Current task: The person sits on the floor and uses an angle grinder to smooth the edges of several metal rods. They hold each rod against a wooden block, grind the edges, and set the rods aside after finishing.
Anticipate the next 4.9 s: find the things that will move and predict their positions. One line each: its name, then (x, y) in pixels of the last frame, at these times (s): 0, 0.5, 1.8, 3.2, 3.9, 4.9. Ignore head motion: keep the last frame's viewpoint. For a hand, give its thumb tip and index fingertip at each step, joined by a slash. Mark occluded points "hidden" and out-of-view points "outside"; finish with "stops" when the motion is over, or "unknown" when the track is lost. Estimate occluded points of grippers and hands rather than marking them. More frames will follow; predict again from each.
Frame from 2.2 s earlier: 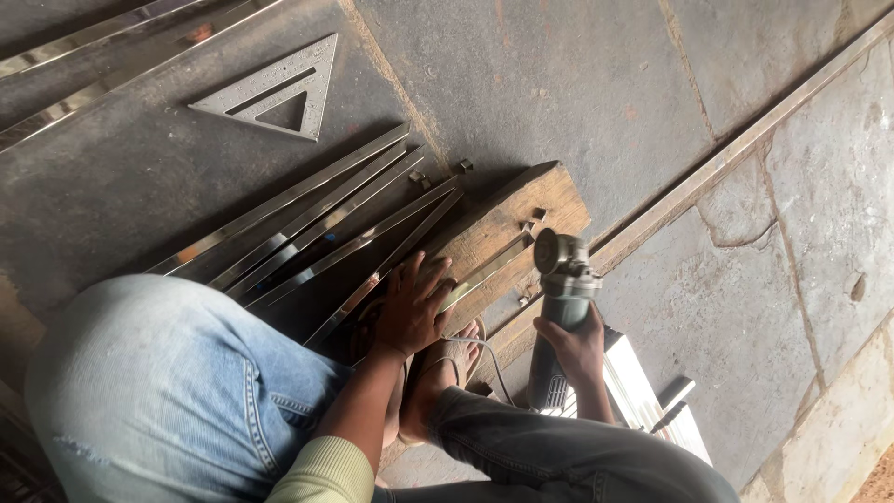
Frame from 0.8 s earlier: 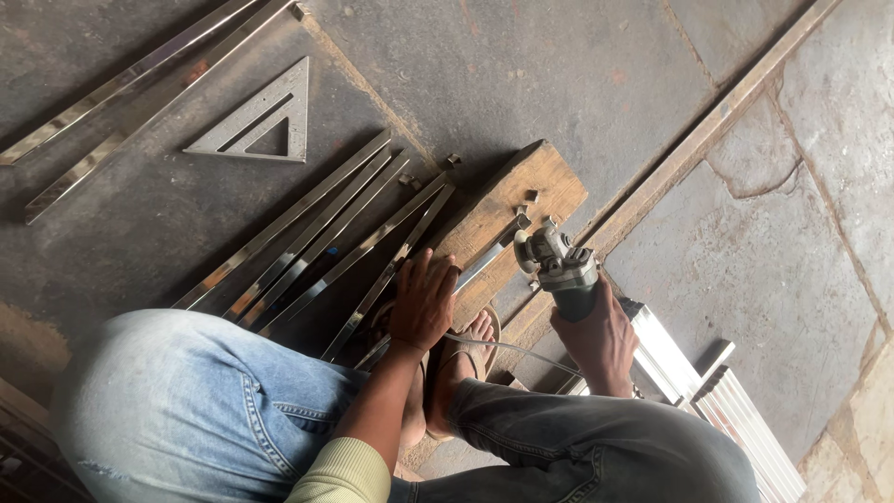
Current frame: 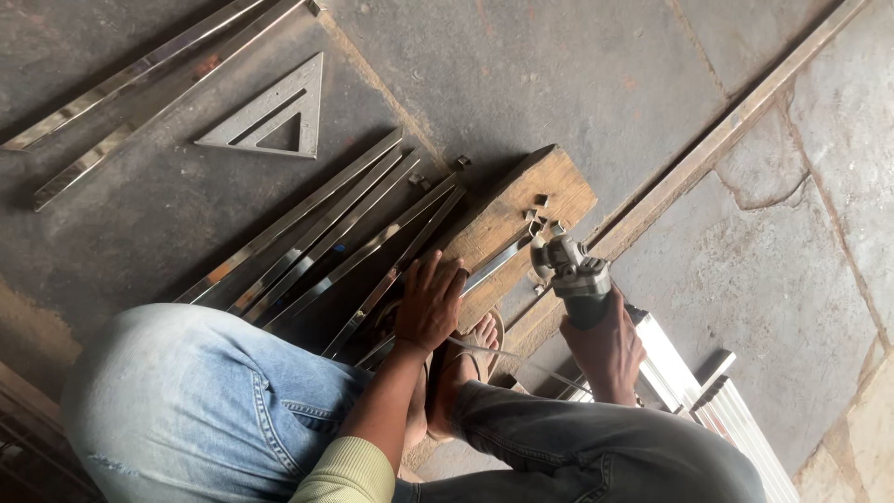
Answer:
angle grinder: (584, 296) (585, 284) (595, 269) (595, 273) (599, 274) (588, 259)
square steel rod: (430, 307) (432, 302) (431, 304) (430, 295) (434, 292) (431, 284)
left hand: (460, 293)/(460, 270) (457, 294)/(458, 270) (458, 296)/(458, 271) (463, 278)/(452, 267) (466, 283)/(451, 261) (464, 269)/(453, 264)
right hand: (568, 322)/(611, 282) (567, 309)/(608, 277) (590, 303)/(618, 258) (591, 294)/(626, 253) (593, 302)/(632, 261) (582, 287)/(619, 244)

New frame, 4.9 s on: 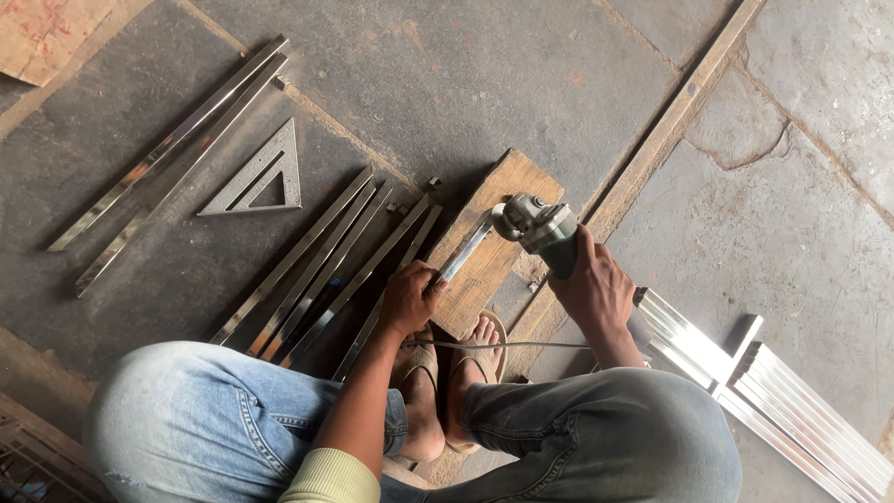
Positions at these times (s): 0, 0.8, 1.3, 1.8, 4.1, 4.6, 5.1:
angle grinder: (557, 247) (570, 260) (552, 262) (587, 294) (613, 322) (612, 313) (579, 302)
square steel rod: (419, 300) (422, 296) (422, 297) (377, 237) (260, 253) stops
square steel rod: (182, 175) (182, 175) (182, 175) (182, 175) (251, 108) (353, 244) (364, 252)
left hand: (446, 280)/(437, 278) (444, 270)/(440, 272) (449, 268)/(444, 276) (397, 198)/(388, 199) (269, 120)/(267, 103) (397, 258)/(387, 250) (430, 231)/(412, 257)
right hand: (557, 275)/(582, 227) (563, 289)/(597, 241) (549, 296)/(578, 250) (565, 321)/(603, 292) (588, 337)/(608, 330) (588, 331)/(609, 313) (563, 324)/(574, 287)

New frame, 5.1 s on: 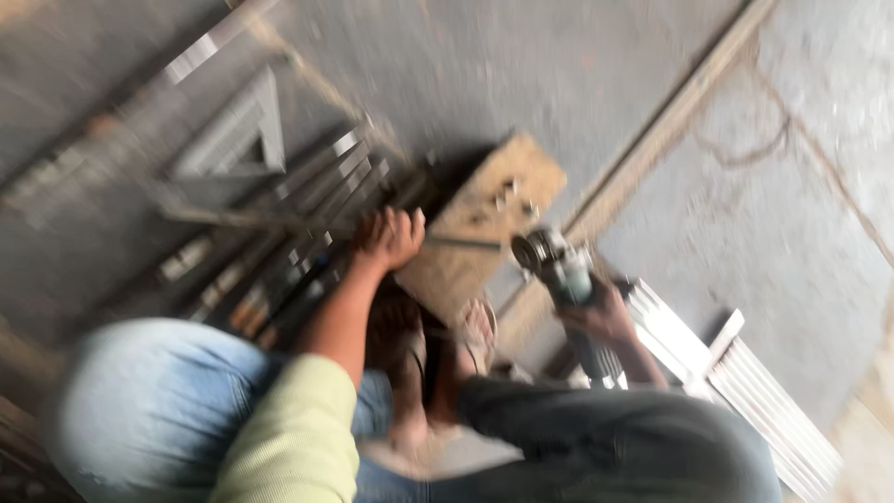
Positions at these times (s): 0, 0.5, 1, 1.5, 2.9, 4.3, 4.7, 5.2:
square steel rod: (356, 231) (335, 230) (336, 231) (332, 231) (333, 230) (326, 230) stops

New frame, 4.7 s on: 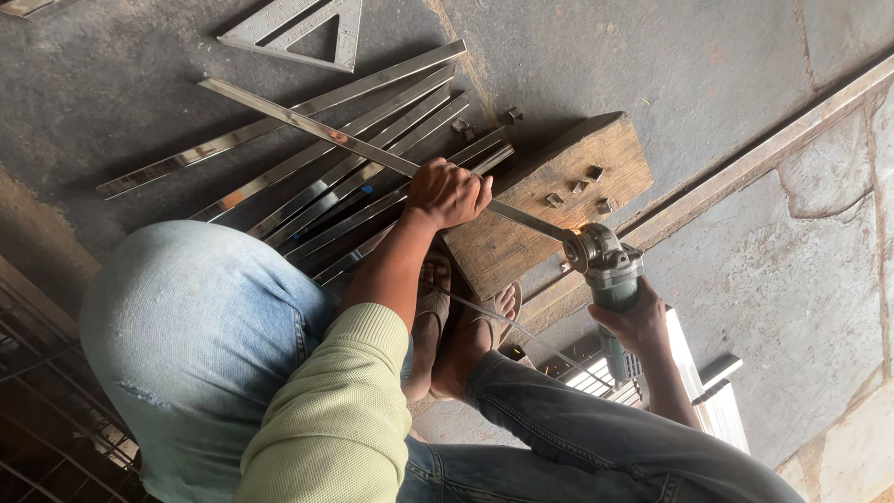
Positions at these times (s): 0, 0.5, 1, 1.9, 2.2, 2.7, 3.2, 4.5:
angle grinder: (615, 293) (618, 288) (621, 286) (619, 288) (619, 288) (618, 286) (615, 291) (631, 325)
left hand: (489, 177)/(461, 202) (490, 177)/(463, 203) (492, 179)/(464, 202) (490, 178)/(464, 203) (491, 177)/(464, 202) (491, 178)/(464, 203) (491, 177)/(465, 202) (478, 199)/(449, 195)
right hand: (592, 309)/(614, 283) (596, 308)/(615, 280) (597, 303)/(615, 276) (596, 306)/(617, 276) (596, 306)/(616, 277) (597, 304)/(616, 275) (595, 307)/(615, 276) (606, 336)/(626, 315)

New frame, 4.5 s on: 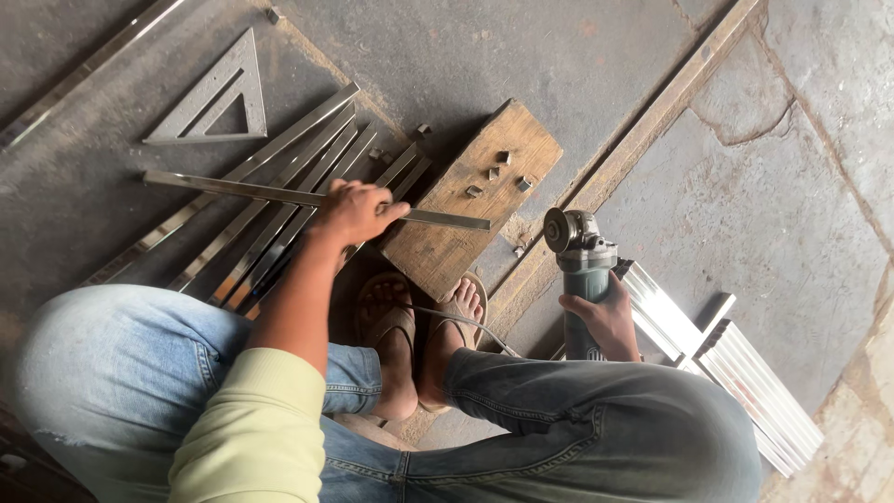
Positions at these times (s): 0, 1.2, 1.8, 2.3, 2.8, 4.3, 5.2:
angle grinder: (585, 284) (566, 277) (569, 275) (566, 240) (562, 246) stops
square steel rod: (319, 200) (393, 262) (421, 259) stops
left hand: (407, 209)/(383, 215) (442, 242)/(433, 224) (461, 231)/(456, 208) (466, 233)/(461, 213) stops
right hand: (563, 301)/(581, 277) (545, 297)/(564, 277) (546, 290)/(565, 270) (547, 255)/(566, 238) (542, 260)/(558, 243) (536, 264)/(553, 249) (536, 257)/(554, 241)

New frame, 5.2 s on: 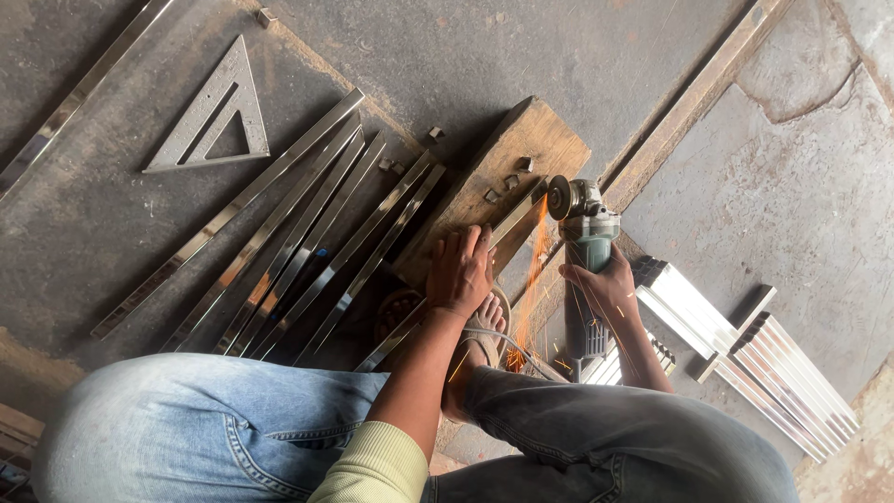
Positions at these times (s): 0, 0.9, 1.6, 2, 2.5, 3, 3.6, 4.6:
angle grinder: (588, 254) (592, 249) (592, 247) (593, 245) (594, 246) (594, 246) (610, 246) (603, 272)
left hand: (492, 251)/(485, 226) (491, 249)/(487, 225) (492, 252)/(487, 227) (491, 253)/(488, 227) (491, 250)/(487, 229) (492, 252)/(489, 228) (494, 253)/(489, 229) (483, 240)/(468, 232)
right hand: (565, 270)/(583, 248) (567, 265)/(586, 248) (570, 265)/(588, 247) (571, 264)/(589, 247) (571, 263)/(588, 242) (573, 265)/(591, 245) (585, 264)/(601, 247) (580, 291)/(626, 259)

